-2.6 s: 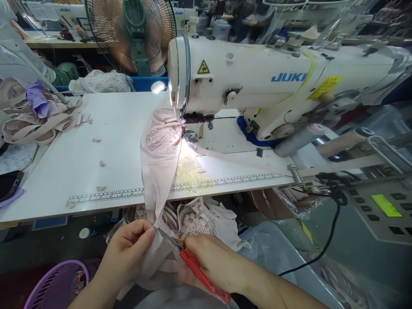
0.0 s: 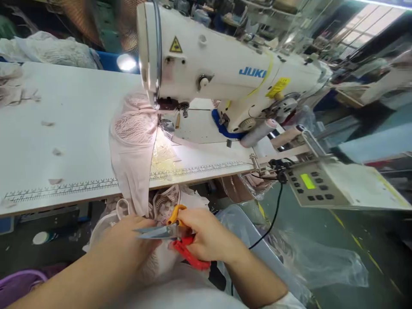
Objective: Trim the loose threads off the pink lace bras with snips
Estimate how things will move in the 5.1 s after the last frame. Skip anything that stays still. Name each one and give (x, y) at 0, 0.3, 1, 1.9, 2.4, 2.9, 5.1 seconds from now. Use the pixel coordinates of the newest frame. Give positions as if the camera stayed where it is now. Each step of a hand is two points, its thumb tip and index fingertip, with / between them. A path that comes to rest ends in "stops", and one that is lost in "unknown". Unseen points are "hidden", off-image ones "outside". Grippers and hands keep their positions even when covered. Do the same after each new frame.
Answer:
red and orange handled scissors: (176, 234) (178, 228) hidden (179, 202) (176, 192) (174, 184) (174, 215)
pink lace bra: (161, 260) (145, 256) (145, 262) (156, 258) (149, 259) (142, 246) (134, 252)

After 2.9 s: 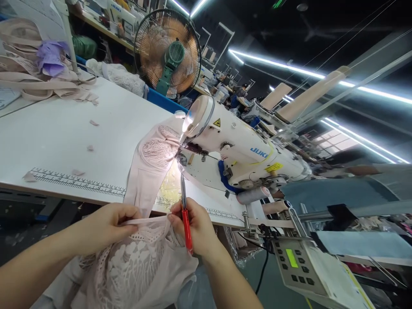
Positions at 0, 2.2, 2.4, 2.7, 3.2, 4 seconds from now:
red and orange handled scissors: (185, 214) (171, 245) (170, 243) (180, 246) (176, 242) (172, 244)
pink lace bra: (138, 266) (129, 270) (131, 269) (132, 268) (133, 278) (138, 273)
left hand: (142, 227)/(135, 236) (154, 226)/(150, 234) (151, 227)/(142, 236) (145, 228)/(134, 238) (140, 239)/(141, 246) (147, 235)/(147, 241)
right hand: (169, 218)/(174, 214) (157, 260)/(177, 253) (156, 256)/(176, 253) (163, 250)/(178, 247) (163, 264)/(187, 247) (162, 256)/(184, 250)

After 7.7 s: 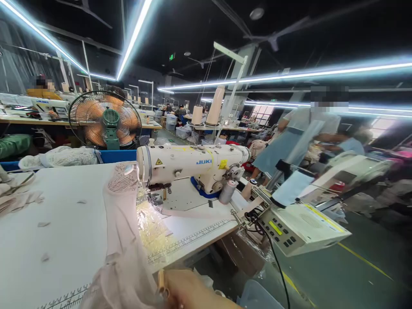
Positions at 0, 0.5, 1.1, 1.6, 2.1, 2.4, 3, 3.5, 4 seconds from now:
red and orange handled scissors: (162, 283) outside outside outside outside outside outside outside outside
right hand: outside/(159, 307) outside outside outside/(105, 305) outside outside/(107, 305) outside outside outside

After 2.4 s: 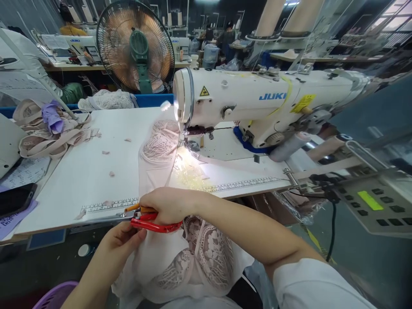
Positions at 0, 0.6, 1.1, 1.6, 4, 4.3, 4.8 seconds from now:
red and orange handled scissors: (134, 217) (178, 250) (174, 250) (187, 242) (221, 257) (226, 257) (241, 269)
pink lace bra: (187, 262) (157, 268) (154, 270) (172, 276) (192, 274) (188, 278) (208, 277)
left hand: (147, 228)/(146, 226) (141, 230)/(138, 238) (142, 230)/(138, 238) (163, 255)/(160, 250) unknown
right hand: (150, 224)/(154, 215) (183, 273)/(194, 259) (177, 272)/(188, 259) (176, 263)/(195, 247) (229, 265)/(238, 258) (226, 266)/(238, 262) (236, 278)/(240, 276)

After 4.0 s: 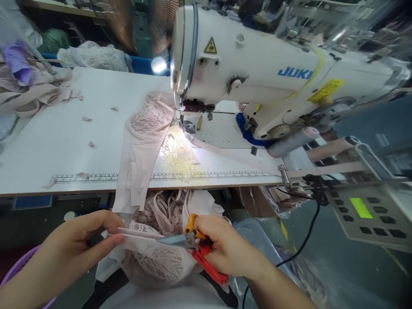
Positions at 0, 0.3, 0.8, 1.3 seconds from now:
red and orange handled scissors: (193, 243) (199, 242) (212, 253) (208, 235)
pink lace bra: (160, 256) (155, 259) (177, 259) (166, 279)
right hand: (200, 250)/(211, 246) (197, 250)/(210, 249) (206, 260)/(210, 259) (183, 241)/(184, 226)

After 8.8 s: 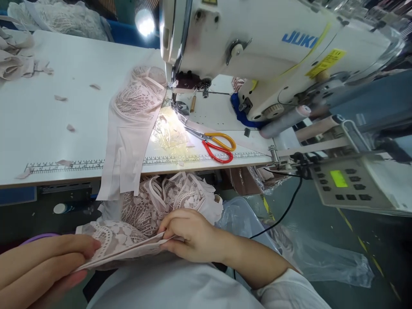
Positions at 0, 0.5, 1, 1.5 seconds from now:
pink lace bra: (122, 243) (125, 239) (141, 237) (152, 236)
right hand: (159, 247)/(168, 247) (164, 245)/(156, 232) (173, 235)/(167, 234) (179, 227)/(176, 228)

